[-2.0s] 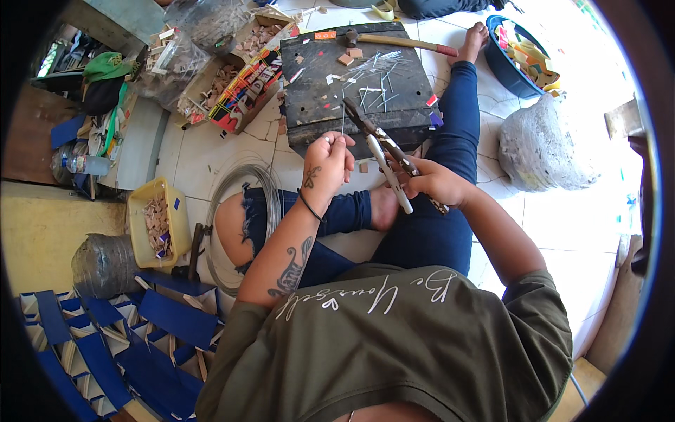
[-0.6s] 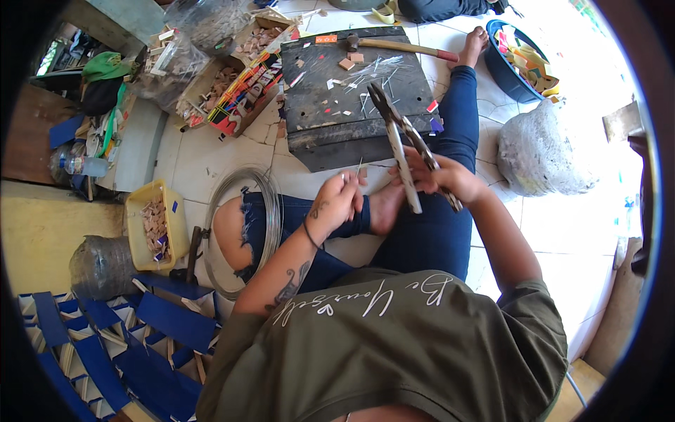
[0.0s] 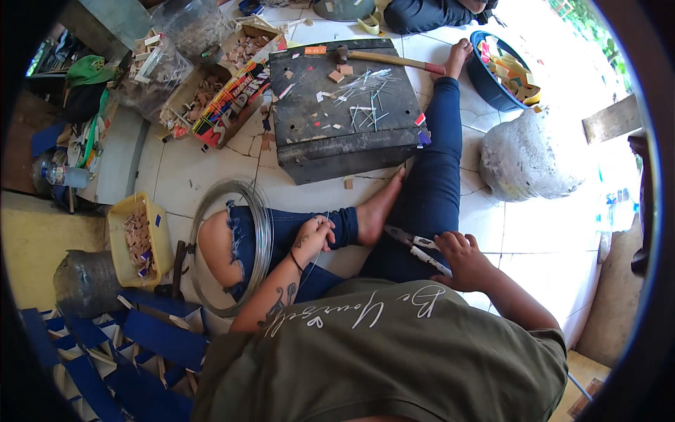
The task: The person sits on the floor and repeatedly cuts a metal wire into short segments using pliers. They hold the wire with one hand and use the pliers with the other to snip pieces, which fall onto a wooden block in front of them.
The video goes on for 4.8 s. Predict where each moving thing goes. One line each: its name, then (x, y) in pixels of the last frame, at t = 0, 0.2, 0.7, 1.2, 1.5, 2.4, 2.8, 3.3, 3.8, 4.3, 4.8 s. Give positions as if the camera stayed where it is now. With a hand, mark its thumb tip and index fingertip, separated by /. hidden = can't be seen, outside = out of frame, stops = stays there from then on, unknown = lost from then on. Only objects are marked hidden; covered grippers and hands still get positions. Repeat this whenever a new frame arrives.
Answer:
long-handled pliers: (413, 243) (419, 244) (419, 244) (419, 244) (419, 244) (419, 244) (419, 244) (419, 244) (419, 244) (421, 239) (445, 186)
long coiled metal wire: (325, 222) (328, 220) (328, 224) (334, 222) (334, 222) (336, 221) (336, 221) (336, 221) (330, 217) (342, 242) (103, 236)
left hand: (327, 222)/(332, 227) (328, 222)/(334, 227) (332, 222)/(337, 228) (336, 226)/(341, 231) (336, 226)/(341, 232) (338, 225)/(342, 230) (338, 226)/(341, 230) (337, 226)/(342, 230) (331, 223)/(341, 223) (341, 253)/(351, 243) (123, 237)/(129, 212)
right hand: (436, 278)/(440, 237) (416, 216)/(415, 166) (360, 175)/(363, 130) (370, 135)/(379, 107) (355, 129)/(362, 99) (380, 106)/(386, 87) (367, 124)/(371, 99) (375, 109)/(375, 90) (402, 236)/(406, 201) (453, 269)/(448, 255) (440, 246)/(435, 223)

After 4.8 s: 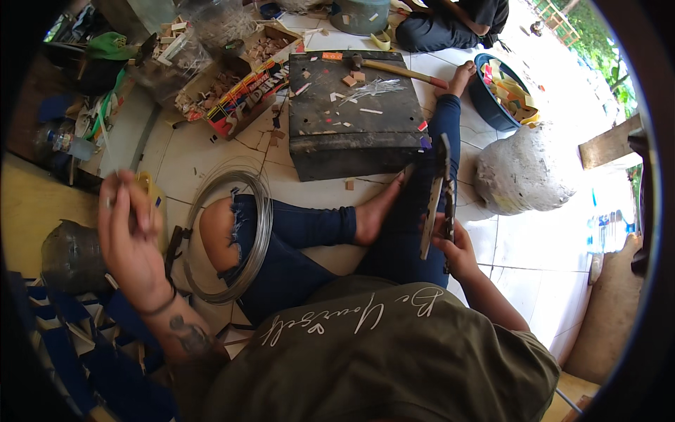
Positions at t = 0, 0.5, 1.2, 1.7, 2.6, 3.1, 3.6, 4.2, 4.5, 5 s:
long-handled pliers: (442, 190) (375, 162) (351, 157) (348, 159) (391, 162) (409, 259) (407, 251) stops
long coiled metal wire: (116, 181) (333, 139) (329, 140) (328, 141) (305, 150) (314, 207) (311, 212) (314, 215) (318, 216) (294, 263)
left hand: (137, 186)/(147, 164) (330, 146)/(334, 148) (328, 144)/(331, 147) (328, 142)/(329, 145) (305, 158)/(312, 150) (310, 211)/(320, 210) (309, 217)/(316, 217) (314, 218)/(320, 219) (318, 219)/(326, 216) (292, 275)/(286, 270)
right hand: (436, 243)/(432, 222) (397, 224)/(378, 187) (373, 208)/(360, 188) (351, 199)/(352, 199) (405, 214)/(396, 194) (427, 285)/(434, 250) (381, 188)/(382, 187) (359, 207)/(354, 198) (372, 116)/(372, 101) (317, 253)/(314, 245)

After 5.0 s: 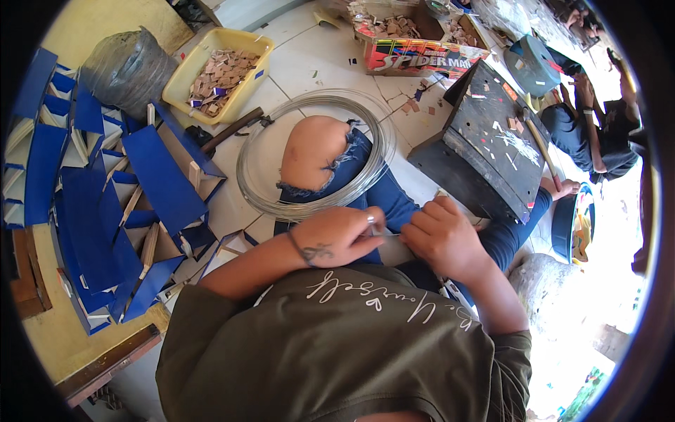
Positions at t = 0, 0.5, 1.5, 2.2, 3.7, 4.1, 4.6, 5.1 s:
long coiled metal wire: (384, 233) (322, 249) (390, 119) (434, 144) (571, 208) (495, 172) (500, 145) (454, 116)
left hand: (372, 242)/(368, 232) (222, 189)/(218, 179) (245, 141)/(245, 141) (236, 155)/(229, 144) (207, 275)/(210, 274) (501, 276)/(473, 260) (264, 314)/(271, 308) (336, 221)/(343, 190)
right hand: (412, 240)/(418, 233) (362, 257)/(370, 251) (389, 119)/(397, 115) (439, 153)/(442, 154) (590, 90)/(573, 82) (473, 26)/(452, 30) (543, 53)/(534, 63) (466, 95)/(452, 98)

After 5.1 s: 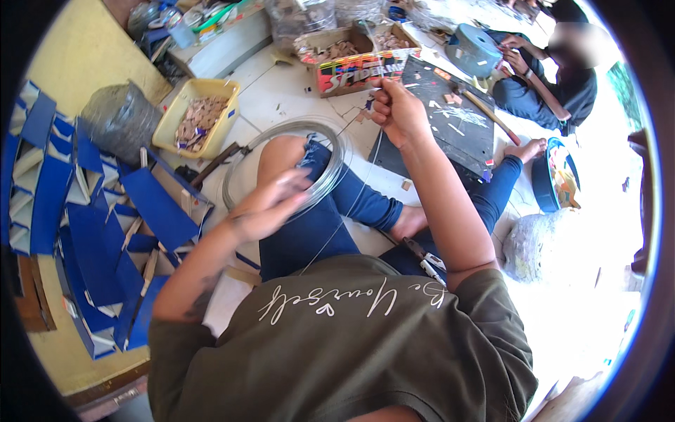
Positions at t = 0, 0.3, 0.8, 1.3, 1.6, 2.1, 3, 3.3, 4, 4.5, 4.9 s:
long-handled pliers: (428, 262) (428, 262) (428, 262) (426, 268) (453, 231) (463, 173) (455, 171) (448, 179) (448, 168) (451, 169) (444, 170)
long coiled metal wire: (380, 100) (404, 139) (417, 146) (413, 141) (421, 146) (435, 155) (433, 163) (431, 165) (430, 156) (432, 143) (432, 145)
left hand: (301, 206)/(304, 182) (401, 157)/(400, 174) (410, 153)/(411, 164) (410, 147)/(413, 152) (419, 154)/(421, 161) (431, 161)/(433, 168) (425, 171)/(423, 176) (425, 172)/(424, 177) (424, 163)/(425, 168) (428, 150)/(429, 156) (430, 150)/(430, 156)
right hand: (385, 81)/(373, 86) (413, 101)/(401, 106) (432, 132)/(428, 129) (440, 302)/(449, 274) (463, 276)/(461, 257) (471, 225)/(460, 196) (466, 217)/(456, 195) (452, 221)/(441, 215) (449, 206)/(445, 200) (463, 218)/(449, 184) (458, 218)/(443, 188)

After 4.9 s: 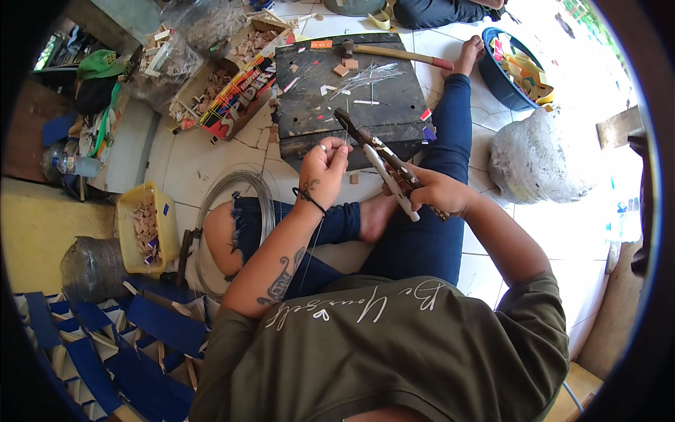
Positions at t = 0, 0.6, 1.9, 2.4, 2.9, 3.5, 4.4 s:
long-handled pliers: (378, 153) (380, 144) (376, 148) (374, 144) (382, 149) (375, 153) (374, 135)
long coiled metal wire: (346, 140) (343, 169) (344, 149) (334, 177) (335, 157) (343, 152) (337, 155)
left hand: (346, 148)/(351, 152) (342, 176)/(351, 182) (344, 157)/(354, 162) (332, 185)/(342, 192) (334, 166)/(345, 174) (342, 161)/(349, 168) (335, 165)/(344, 171)
right hand: (416, 205)/(386, 175) (398, 192)/(390, 182) (404, 198)/(390, 189) (385, 188)/(385, 177) (408, 198)/(383, 172) (406, 201)/(386, 192) (390, 181)/(387, 172)

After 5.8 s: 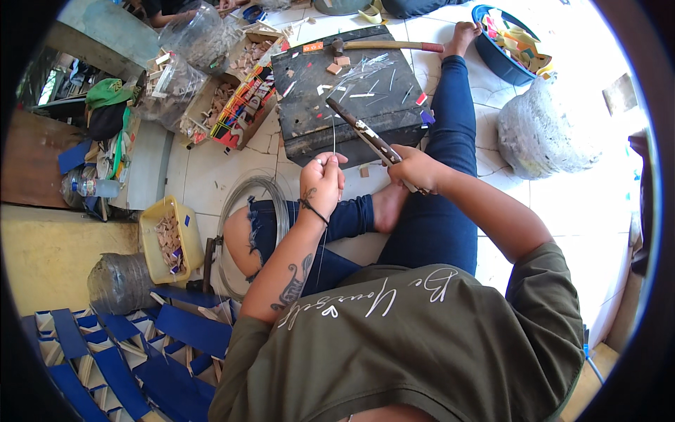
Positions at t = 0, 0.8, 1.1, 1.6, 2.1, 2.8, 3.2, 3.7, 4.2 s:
long-handled pliers: (366, 133) (371, 143) (370, 147) (369, 139) (369, 128) (372, 138) (369, 140) (370, 133) (369, 127)
long coiled metal wire: (334, 149) (330, 134) (339, 137) (338, 142) (341, 139) (336, 128) (338, 128) (336, 149) (340, 143)
left hand: (334, 156)/(346, 162) (331, 141)/(344, 146) (337, 140)/(349, 147) (335, 148)/(347, 154) (340, 144)/(351, 150) (336, 134)/(349, 139) (338, 133)/(349, 140) (335, 152)/(348, 159) (340, 148)/(353, 158)
right hand: (391, 177)/(387, 170) (406, 188)/(384, 173) (408, 192)/(383, 170) (401, 187)/(390, 179) (392, 173)/(388, 166) (408, 183)/(381, 162) (405, 188)/(384, 181) (394, 181)/(384, 168) (390, 170)/(387, 155)

